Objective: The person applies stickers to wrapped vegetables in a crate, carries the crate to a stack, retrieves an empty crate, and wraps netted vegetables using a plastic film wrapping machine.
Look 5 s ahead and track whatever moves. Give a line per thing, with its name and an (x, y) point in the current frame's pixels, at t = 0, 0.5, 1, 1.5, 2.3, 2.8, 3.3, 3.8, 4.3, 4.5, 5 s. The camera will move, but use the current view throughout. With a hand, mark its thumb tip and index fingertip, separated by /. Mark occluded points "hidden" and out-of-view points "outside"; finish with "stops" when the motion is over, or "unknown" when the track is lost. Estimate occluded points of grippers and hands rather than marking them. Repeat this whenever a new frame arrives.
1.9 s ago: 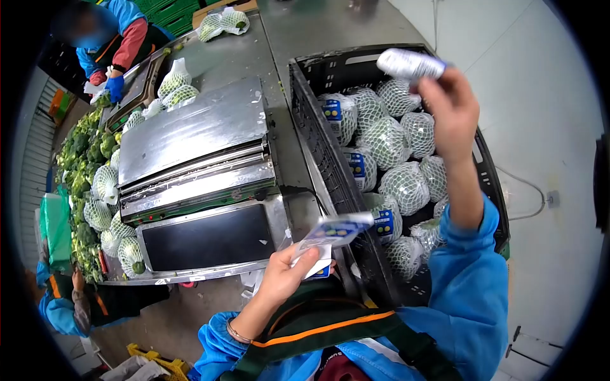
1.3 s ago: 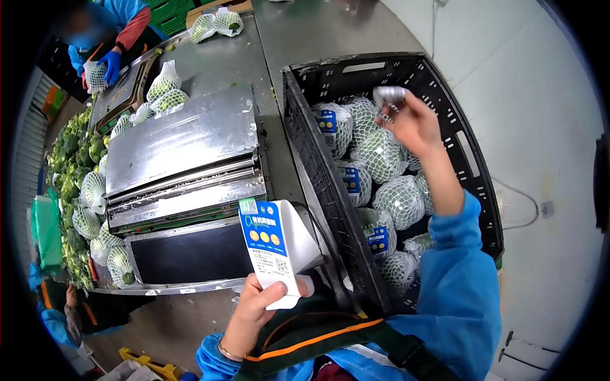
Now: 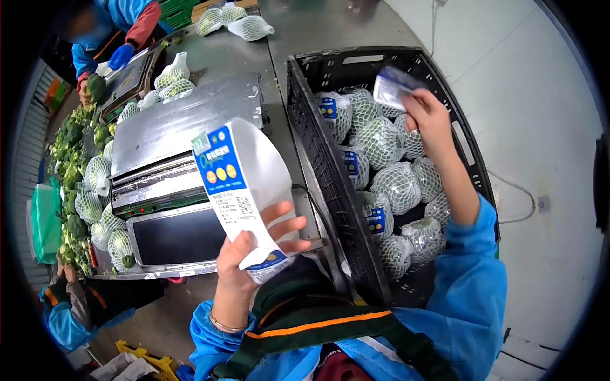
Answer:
strip of blue and white stickers: (243, 195) (242, 205) (257, 211) (262, 239) (333, 267) (336, 277) (343, 270) (310, 257) (362, 270) (351, 262) (357, 271)
blue and white sticker: (396, 89) (366, 101) stops
blue and white sticker: hidden hidden hidden hidden (401, 125) (384, 142) stops
blue and white sticker: hidden hidden hidden hidden hidden hidden hidden hidden hidden (446, 147) (419, 132)
left hand: (242, 234)/(260, 190) (235, 243)/(248, 206) (260, 234)/(285, 217) (250, 252)/(232, 213) (325, 293)/(314, 250) (327, 284)/(327, 248) (351, 269)/(345, 259) (314, 289)/(314, 251) (373, 286)/(360, 274) (357, 281)/(354, 277) (346, 282)/(354, 266)
right hand: (405, 100)/(403, 102) (368, 110)/(381, 115) (367, 82)/(364, 67) (291, 274)/(305, 267) (410, 117)/(404, 102) (378, 162)/(382, 125) (372, 265)/(365, 257) (400, 93)/(398, 71) (398, 286)/(382, 266) (467, 126)/(464, 114) (424, 147)/(428, 125)

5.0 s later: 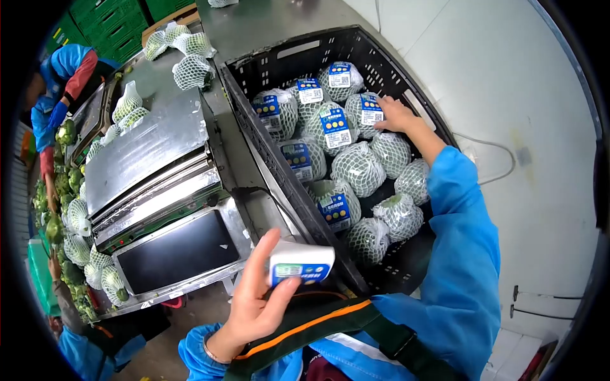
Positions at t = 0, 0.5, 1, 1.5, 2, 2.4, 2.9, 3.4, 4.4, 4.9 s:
strip of blue and white stickers: (300, 265) (311, 278) (312, 294) (330, 275) (327, 295) (303, 306) (299, 307) (328, 295) (324, 296) (131, 357)
blue and white sticker: hidden (401, 161) (368, 174) (371, 176) (371, 176) (371, 176) (371, 176) (371, 176) (371, 176) hidden
blue and white sticker: hidden hidden hidden (422, 147) (403, 156) (407, 165) (407, 165) (407, 165) (407, 165) hidden
blue and white sticker: hidden hidden hidden hidden hidden (399, 236) (366, 250) (369, 258) stops
blue and white sticker: hidden hidden hidden hidden hidden hidden hidden hidden (419, 204) (427, 181)
left hand: (291, 278)/(297, 260) (315, 294)/(317, 287) (300, 297)/(295, 268) (326, 295)/(325, 285) (311, 299)/(309, 283) (299, 316)/(296, 311) (285, 308)/(275, 276) (320, 308)/(311, 305) (322, 313)/(317, 308) (105, 368)/(82, 348)
right hand: (378, 123)/(379, 100) (413, 144)/(409, 130) (374, 188)/(371, 153) (426, 137)/(425, 123) (390, 161)/(396, 130) (415, 218)/(414, 206) (384, 268)/(378, 265) (445, 222)/(446, 207) (444, 190)/(442, 182) (425, 197)/(430, 172)

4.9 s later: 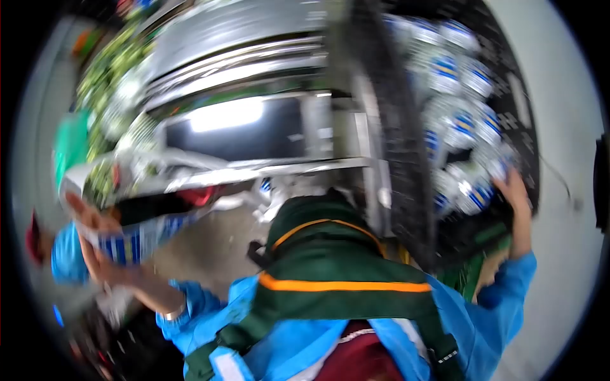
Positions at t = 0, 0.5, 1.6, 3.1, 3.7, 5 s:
strip of blue and white stickers: (129, 224) (155, 226) (160, 203) (164, 190) stops
broccoli in white foam net: (147, 160) (147, 160) (147, 160) (145, 162) (126, 56) (177, 32)
left hand: (87, 235)/(71, 205) (152, 227)/(155, 225) (157, 201)/(159, 196) (134, 174)/(136, 174) (112, 74)/(109, 58) (153, 80)/(154, 78)
right hand: (496, 181)/(507, 160) (176, 332)/(161, 324) (109, 304)/(123, 298) (144, 148)/(156, 140) (132, 43)/(150, 33) (230, 47)/(232, 47)

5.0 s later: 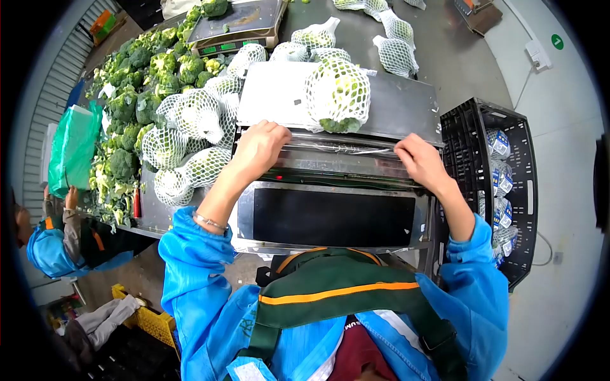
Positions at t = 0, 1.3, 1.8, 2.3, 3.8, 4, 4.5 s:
broccoli in white foam net: (337, 95) (360, 217) (333, 219) (327, 276) hidden hidden hidden
broccoli in white foam net: (164, 147) (164, 147) (164, 147) (164, 147) (169, 154) (161, 149) (347, 90)
left hand: (285, 139)/(285, 136) (320, 237)/(324, 201) (265, 201)/(274, 210) (308, 258)/(316, 250) (168, 174)/(148, 150) (147, 164)/(141, 159) (328, 110)/(316, 73)
right hand: (400, 151)/(401, 151) (385, 231)/(375, 203) (414, 223)/(404, 232) (338, 268)/(336, 259) (187, 209)/(174, 201) (188, 218)/(176, 205) (369, 80)/(371, 70)

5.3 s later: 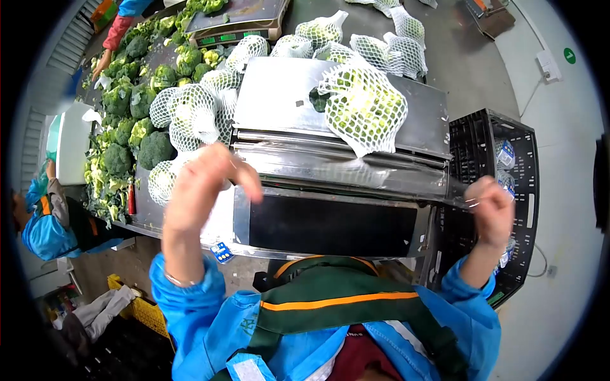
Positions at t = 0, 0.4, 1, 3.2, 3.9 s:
broccoli in white foam net: (363, 106) (363, 106) (347, 246) hidden hidden
broccoli in white foam net: (194, 112) (194, 112) (194, 112) (194, 112) (277, 44)
left hand: (222, 158)/(237, 179) (319, 109)/(337, 67) (290, 278)/(301, 256) unknown
right hand: (478, 201)/(479, 207) (385, 123)/(388, 81) (395, 269)/(381, 263) unknown

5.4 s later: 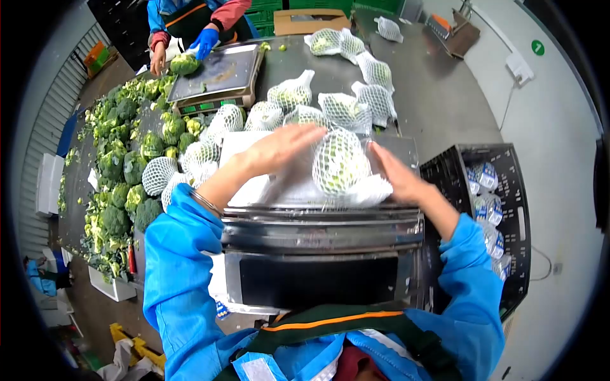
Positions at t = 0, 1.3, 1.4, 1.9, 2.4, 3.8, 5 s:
strip of blue and white stickers: (221, 309) (221, 309) (221, 309) (221, 309) (221, 309) (342, 348) (480, 311)
blue and white sticker: hidden hidden hidden hidden hidden (388, 365) (519, 252)
broccoli in white foam net: (342, 166) (326, 320) (329, 322) (372, 334) (511, 241) (505, 226) (505, 226)
left hand: (296, 147)/(325, 130) (261, 309)/(267, 318) (294, 313)/(297, 317) (370, 309)/(377, 312) (364, 305)/(369, 298) (329, 358)/(324, 355) (479, 306)/(472, 308)
right hand: (374, 174)/(371, 144) (390, 305)/(388, 310) (366, 308)/(361, 309) (407, 341)/(395, 311) (527, 248)/(517, 244) (401, 364)/(402, 362) (523, 259)/(524, 254)

